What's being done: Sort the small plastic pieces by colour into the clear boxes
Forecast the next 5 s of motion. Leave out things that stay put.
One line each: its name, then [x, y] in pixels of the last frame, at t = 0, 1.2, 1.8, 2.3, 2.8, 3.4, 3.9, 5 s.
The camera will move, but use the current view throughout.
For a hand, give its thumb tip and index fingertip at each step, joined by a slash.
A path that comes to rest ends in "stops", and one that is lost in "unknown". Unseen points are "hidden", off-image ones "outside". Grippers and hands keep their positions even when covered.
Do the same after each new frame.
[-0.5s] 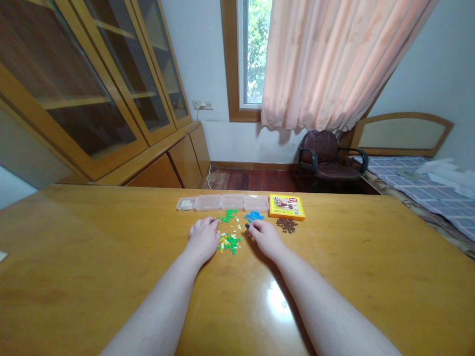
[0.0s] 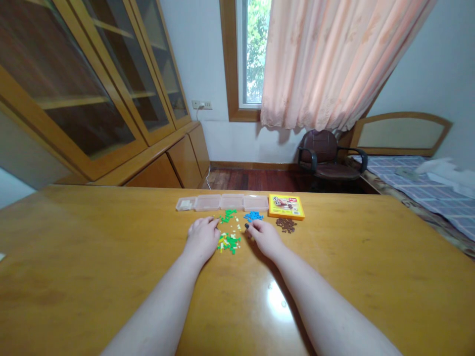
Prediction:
left hand: [216, 229]/[220, 221] [216, 230]/[224, 223] [210, 227]/[216, 224] [212, 230]/[219, 230] [210, 228]/[217, 226] [215, 232]/[221, 225] [216, 230]/[223, 227] [218, 233]/[226, 232]

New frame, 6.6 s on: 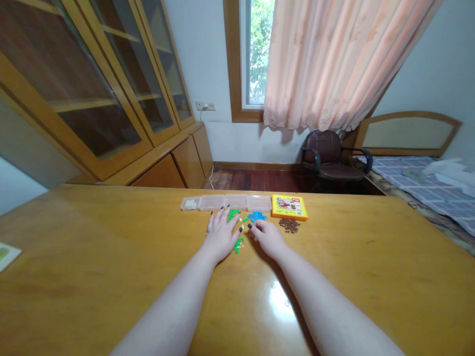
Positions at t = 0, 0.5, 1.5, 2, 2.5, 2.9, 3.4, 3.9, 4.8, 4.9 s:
left hand: [237, 230]/[239, 216] [243, 233]/[245, 219] [242, 233]/[245, 221] [242, 233]/[243, 221] [211, 222]/[218, 216] [216, 228]/[224, 228] [218, 231]/[226, 222] [218, 232]/[225, 221] [219, 229]/[227, 219] [218, 228]/[227, 219]
right hand: [251, 227]/[253, 236] [253, 225]/[254, 233] [242, 244]/[242, 229] [253, 229]/[249, 226] [254, 227]/[251, 225] [254, 227]/[251, 226] [253, 228]/[250, 229] stops

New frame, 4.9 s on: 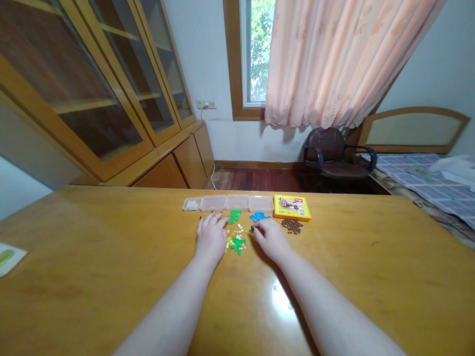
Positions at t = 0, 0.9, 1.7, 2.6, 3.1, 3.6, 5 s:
left hand: [220, 229]/[229, 220] [220, 228]/[230, 223] [220, 226]/[229, 219] [218, 226]/[227, 218] [223, 229]/[233, 229] [226, 231]/[235, 236] [232, 235]/[243, 226]
right hand: [255, 228]/[253, 232] [256, 228]/[253, 229] [256, 228]/[253, 230] [256, 228]/[253, 229] [242, 253]/[234, 237] [247, 242]/[239, 236] [247, 239]/[246, 228]

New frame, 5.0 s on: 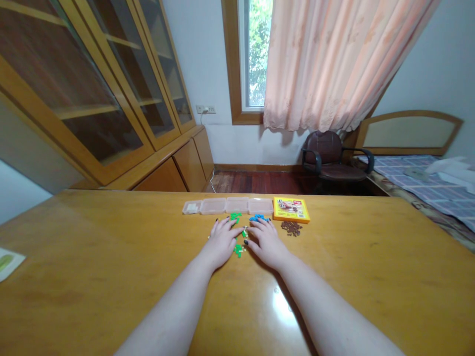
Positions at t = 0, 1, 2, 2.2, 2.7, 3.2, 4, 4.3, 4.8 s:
left hand: [232, 238]/[243, 229] [230, 236]/[239, 233] [228, 234]/[237, 224] [227, 233]/[236, 223] [228, 234]/[237, 236] [244, 245]/[255, 233] [244, 246]/[248, 235] [238, 240]/[233, 246] [225, 244]/[229, 247]
right hand: [247, 241]/[245, 231] [246, 243]/[241, 234] [258, 235]/[249, 231] [255, 242]/[249, 245] [252, 244]/[257, 255] [260, 228]/[260, 240] [260, 226]/[256, 232] [259, 228]/[256, 235] [253, 238]/[249, 240]

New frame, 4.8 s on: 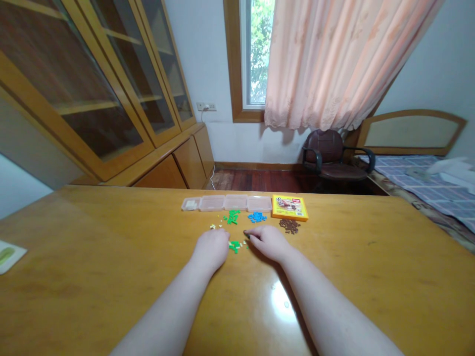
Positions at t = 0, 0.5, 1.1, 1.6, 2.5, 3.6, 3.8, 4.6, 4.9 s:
small green plastic pieces: [235, 246] [235, 246] [235, 246] [237, 233] stops
left hand: [223, 241]/[227, 244] [220, 232]/[222, 232] [227, 243]/[234, 250] [225, 237]/[237, 238] [225, 235]/[238, 234] [224, 237]/[233, 239] [224, 236]/[231, 239] [233, 249]/[246, 245] [235, 246]/[246, 234]

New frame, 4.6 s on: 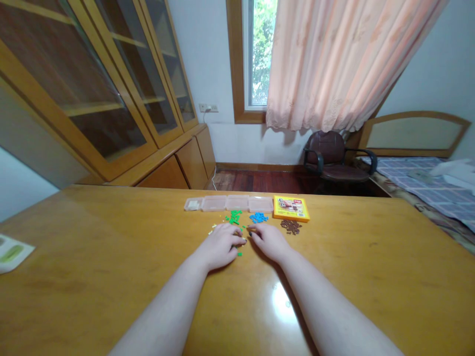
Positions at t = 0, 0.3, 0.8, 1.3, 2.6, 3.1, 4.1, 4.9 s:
left hand: [235, 248]/[248, 245] [237, 246]/[248, 234] [233, 236]/[240, 225] [231, 236]/[241, 228] [230, 231]/[238, 224] [232, 231]/[239, 224] [225, 238]/[235, 242] [218, 239]/[228, 237]
right hand: [252, 233]/[247, 229] [252, 232]/[246, 229] [252, 233]/[247, 228] [253, 233]/[247, 228] [253, 233]/[247, 229] [252, 233]/[247, 228] [248, 241]/[241, 239] [247, 238]/[246, 243]

